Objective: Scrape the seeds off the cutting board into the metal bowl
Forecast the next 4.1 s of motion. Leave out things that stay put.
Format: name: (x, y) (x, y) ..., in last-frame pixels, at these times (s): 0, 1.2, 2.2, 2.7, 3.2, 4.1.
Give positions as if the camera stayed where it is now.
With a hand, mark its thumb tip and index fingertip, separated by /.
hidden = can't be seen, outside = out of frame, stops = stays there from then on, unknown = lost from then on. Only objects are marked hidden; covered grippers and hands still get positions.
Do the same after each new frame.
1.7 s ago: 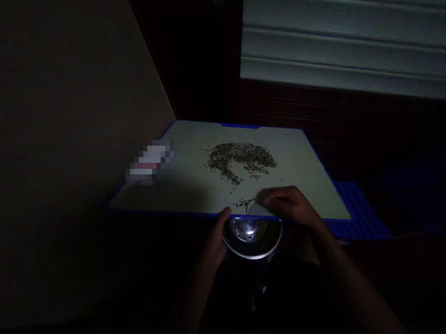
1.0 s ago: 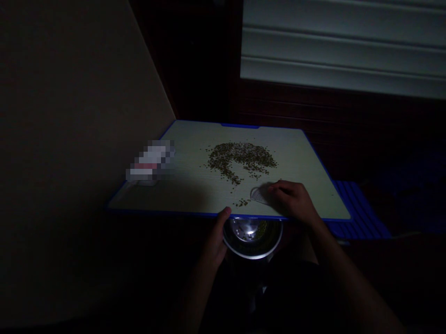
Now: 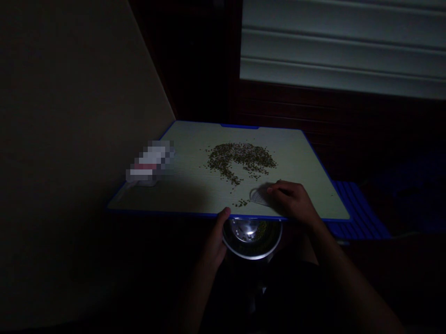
small clear plastic scraper: (260, 196) (258, 198) (254, 202) stops
right hand: (269, 190)/(268, 197) (267, 193)/(266, 200) (263, 198)/(260, 202) stops

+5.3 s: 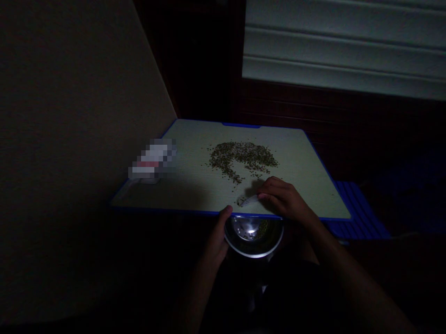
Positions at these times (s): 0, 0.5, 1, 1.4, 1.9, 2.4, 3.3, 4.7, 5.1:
right hand: (261, 197)/(254, 199) (260, 199)/(254, 200) (261, 202)/(258, 207) (265, 191)/(261, 194) (266, 191)/(263, 194) (265, 193)/(261, 194) (264, 199)/(264, 206) (263, 198)/(259, 200) (263, 202)/(260, 206)

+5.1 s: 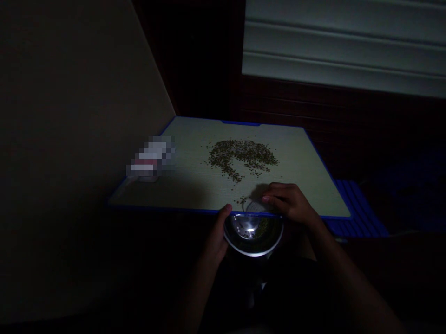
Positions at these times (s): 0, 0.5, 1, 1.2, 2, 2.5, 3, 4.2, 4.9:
small clear plastic scraper: (255, 204) (256, 189) (256, 191) (257, 190) (258, 189) (260, 195) (259, 204) (252, 192) (253, 194)
right hand: (263, 200)/(260, 204) (268, 186)/(264, 190) (267, 189)/(265, 192) (268, 188)/(266, 191) (267, 185)/(265, 188) (270, 192)/(269, 196) (269, 201)/(266, 206) (263, 192)/(259, 193) (263, 193)/(258, 194)

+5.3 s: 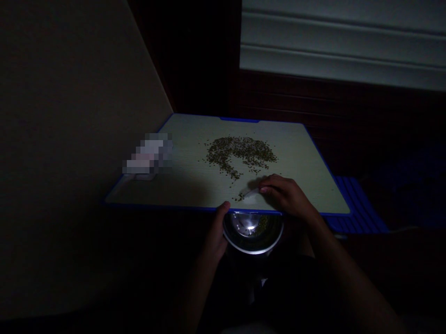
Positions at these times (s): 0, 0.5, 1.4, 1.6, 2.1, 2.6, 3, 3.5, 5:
small clear plastic scraper: (252, 190) (253, 196) (254, 201) (252, 196) (252, 192) (250, 192) (250, 194) (252, 199) (249, 195)
right hand: (261, 190)/(257, 191) (262, 194)/(259, 194) (263, 202)/(263, 203) (261, 198)/(258, 197) (262, 194)/(258, 192) (261, 195)/(256, 192) (261, 196)/(256, 194) (261, 199)/(256, 198) (260, 197)/(253, 197)

